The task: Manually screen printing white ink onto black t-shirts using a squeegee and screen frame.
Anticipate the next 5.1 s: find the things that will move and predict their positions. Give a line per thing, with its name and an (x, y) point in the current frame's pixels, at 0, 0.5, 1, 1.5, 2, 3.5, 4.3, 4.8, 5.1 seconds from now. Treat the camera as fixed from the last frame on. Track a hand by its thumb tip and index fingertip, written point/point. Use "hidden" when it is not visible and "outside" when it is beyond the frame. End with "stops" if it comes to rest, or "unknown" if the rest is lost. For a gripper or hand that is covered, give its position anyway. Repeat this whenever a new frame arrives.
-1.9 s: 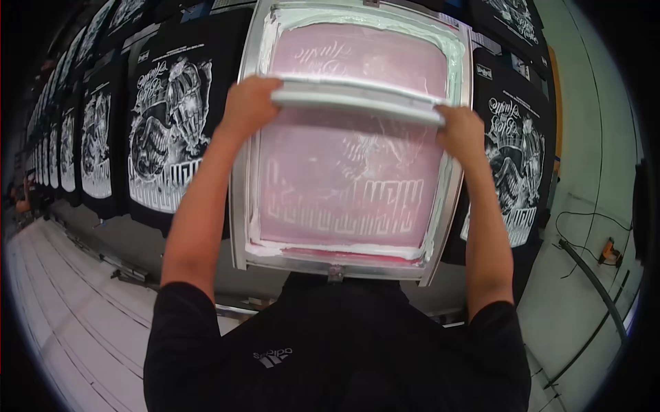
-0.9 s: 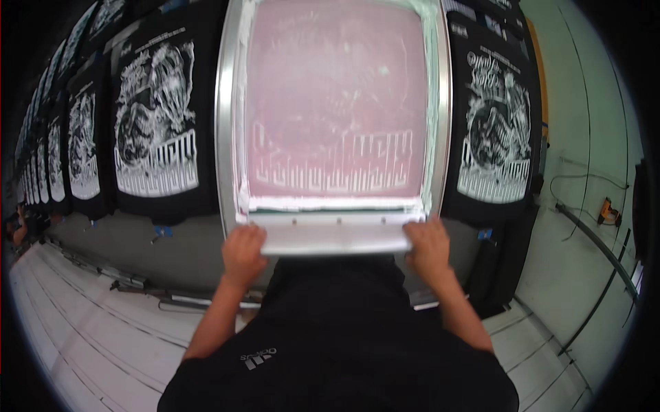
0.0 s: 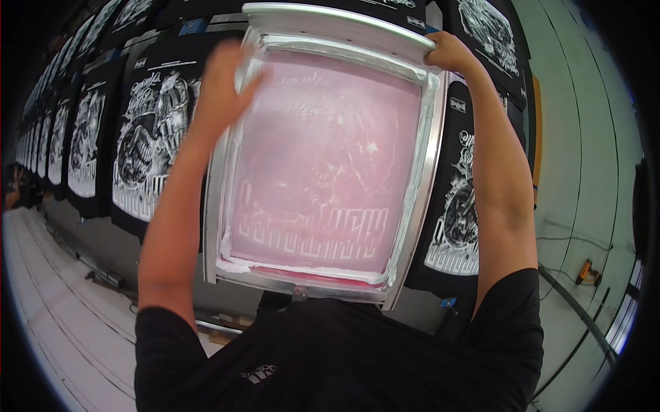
aluminium-handled squeegee: (340, 26) (334, 35) (321, 196) (304, 294) (303, 272) (462, 260) (485, 272) (491, 136) (489, 232)
aluminium screen printing frame with pink mesh: (325, 157) (324, 159) (328, 155) (322, 155) (319, 165) (466, 200) stops
left hand: (264, 71)/(254, 49) (302, 309)/(299, 315) (308, 296)/(305, 303) (301, 295)/(296, 296) (171, 235)/(174, 229) (388, 248)/(377, 236) (452, 272)/(457, 267) (445, 124)/(454, 111) (437, 232)/(449, 218)
right hand: (430, 60)/(420, 44) (387, 48)/(377, 33) (375, 213)/(362, 195) (345, 307)/(337, 299) (380, 287)/(386, 273) (504, 275)/(508, 266) (513, 278)/(514, 268) (521, 157)/(519, 147) (521, 241)/(521, 231)

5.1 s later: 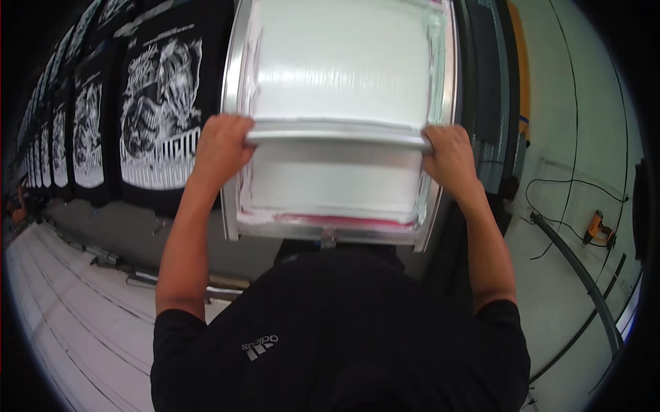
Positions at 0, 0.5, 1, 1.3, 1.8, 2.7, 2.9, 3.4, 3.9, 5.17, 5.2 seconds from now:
aluminium-handled squeegee: (338, 134) (333, 229) (345, 43) (349, 7) (334, 223) (344, 76) (333, 224) (337, 167) outside (333, 233) (332, 237)
aluminium screen printing frame with pink mesh: (340, 106) (340, 106) (340, 106) (340, 106) (340, 106) (340, 106) (340, 106) (340, 106) (340, 106) (343, 94) (342, 93)
left hand: (246, 143)/(252, 123) (256, 236)/(259, 223) (268, 45)/(268, 31) (276, 15)/(266, 3) (254, 232)/(258, 221) (257, 75)/(250, 64) (251, 229)/(254, 216) (253, 175)/(261, 162) outside (334, 241)/(331, 245) (333, 241)/(330, 244)
right hand: (434, 153)/(427, 135) (414, 246)/(408, 230) (434, 69)/(423, 50) (436, 29)/(425, 14) (417, 234)/(408, 219) (441, 105)/(437, 88) (418, 238)/(410, 221) (419, 194)/(412, 173) (432, 9)/outside (372, 238)/(361, 228) (369, 248)/(359, 238)

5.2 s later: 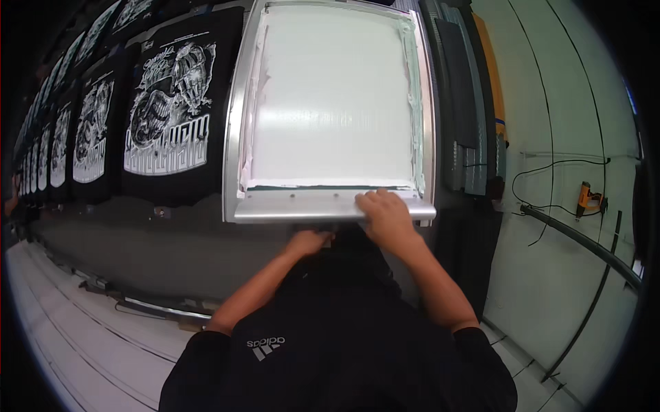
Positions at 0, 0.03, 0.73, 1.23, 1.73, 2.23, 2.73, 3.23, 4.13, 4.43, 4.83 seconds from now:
aluminium-handled squeegee: (335, 206) (335, 210) (333, 170) (437, 149) (507, 78) outside outside outside outside outside outside
aluminium screen printing frame with pink mesh: (334, 100) (333, 99) (331, 97) (417, 71) (481, 22) outside outside outside outside outside outside
left hand: (334, 228)/(331, 235) (333, 229)/(330, 235) (200, 171)/(201, 172) (330, 136)/(317, 126) (466, 45)/(441, 45) outside outside outside outside outside outside
right hand: (374, 208)/(362, 198) (372, 219)/(361, 208) (412, 183)/(414, 170) (516, 166)/(516, 149) (565, 96)/(561, 87) outside unknown

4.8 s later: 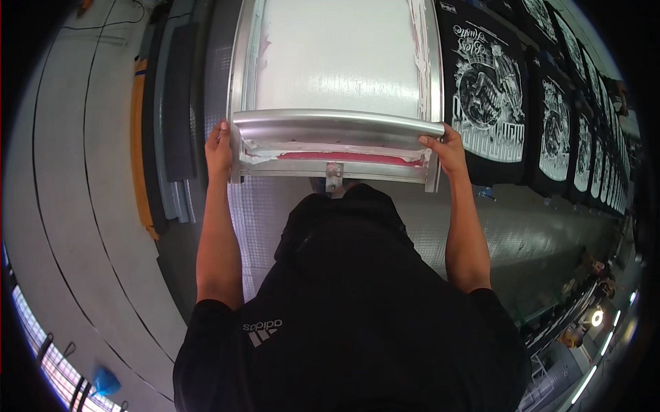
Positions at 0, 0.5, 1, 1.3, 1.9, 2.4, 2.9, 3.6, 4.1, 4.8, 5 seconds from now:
aluminium-handled squeegee: (338, 127) (336, 145) (342, 77) outside (336, 159) (337, 143) outside (334, 173) outside (335, 163) (334, 154)
left hand: (224, 124)/(225, 121) (226, 137)/(214, 125) (259, 83)/(260, 73) (271, 1)/outside (257, 171)/(258, 156) (259, 156)/(265, 138) outside (256, 186)/(262, 170) outside (256, 174)/(261, 159) (258, 163)/(264, 147)
right hand: (421, 140)/(423, 127) (420, 160)/(422, 147) (432, 99)/(424, 87) (406, 2)/outside (423, 172)/(416, 156) (415, 165)/(408, 145) outside (413, 190)/(404, 171) (410, 3)/outside (417, 179)/(409, 163) (411, 175)/(404, 155)

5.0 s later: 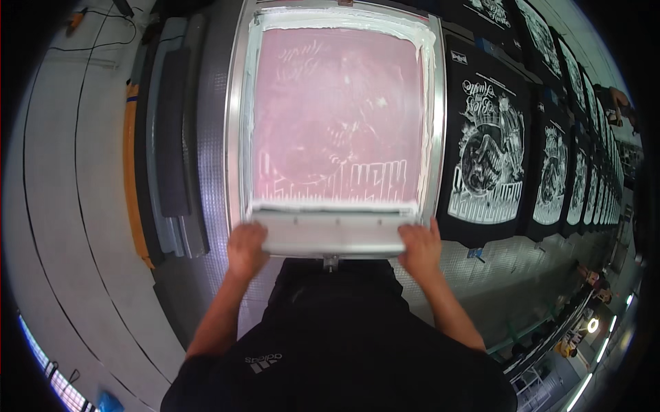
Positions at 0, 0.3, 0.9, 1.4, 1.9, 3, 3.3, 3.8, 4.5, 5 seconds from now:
aluminium-handled squeegee: (334, 234) (337, 62) (334, 6) (339, 40) (331, 258) (445, 223) (483, 218) (483, 206) (478, 223) (514, 148)
aluminium screen printing frame with pink mesh: (337, 122) (337, 122) (337, 122) (343, 128) (336, 120) (437, 140) (477, 151) (473, 138) (473, 148) (473, 148)
left hand: (259, 240)/(265, 227) (263, 69)/(263, 52) (310, 254)/(301, 258) (337, 268)/(331, 274) (333, 259)/(333, 256) (332, 214)/(326, 203) (413, 217)/(403, 205) (412, 200)/(396, 191) (437, 222)/(427, 205) (479, 139)/(478, 128)
right hand: (408, 249)/(402, 231) (418, 85)/(412, 73) (414, 19)/(408, 7) (388, 47)/(372, 35) (369, 269)/(359, 259) (504, 237)/(506, 224) (528, 231)/(528, 219) (525, 217)/(525, 207) (522, 234)/(524, 227) (542, 164)/(540, 155)

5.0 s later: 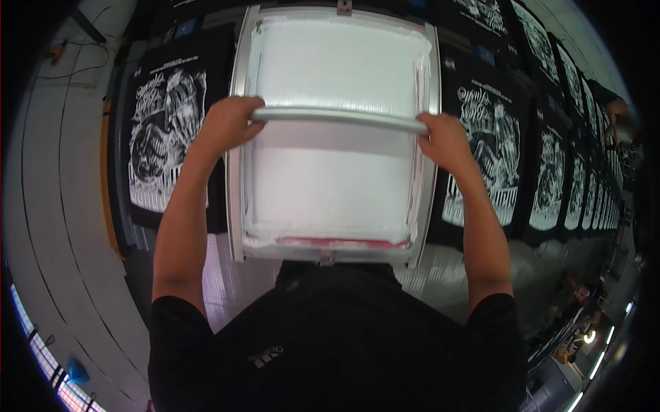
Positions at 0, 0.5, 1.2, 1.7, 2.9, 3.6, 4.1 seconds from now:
aluminium-handled squeegee: (339, 117) (334, 120) (331, 253) (337, 44) (345, 81) (335, 250) (337, 146)
left hand: (261, 120)/(259, 108) (261, 132)/(264, 113) (263, 255)/(264, 244) (278, 48)/(268, 32) (271, 88)/(274, 70) (267, 255)/(267, 243) (261, 155)/(267, 137)
right hand: (427, 136)/(421, 123) (411, 135)/(407, 123) (401, 261)/(396, 246) (411, 58)/(405, 46) (422, 104)/(413, 87) (410, 256)/(402, 242) (416, 168)/(408, 148)

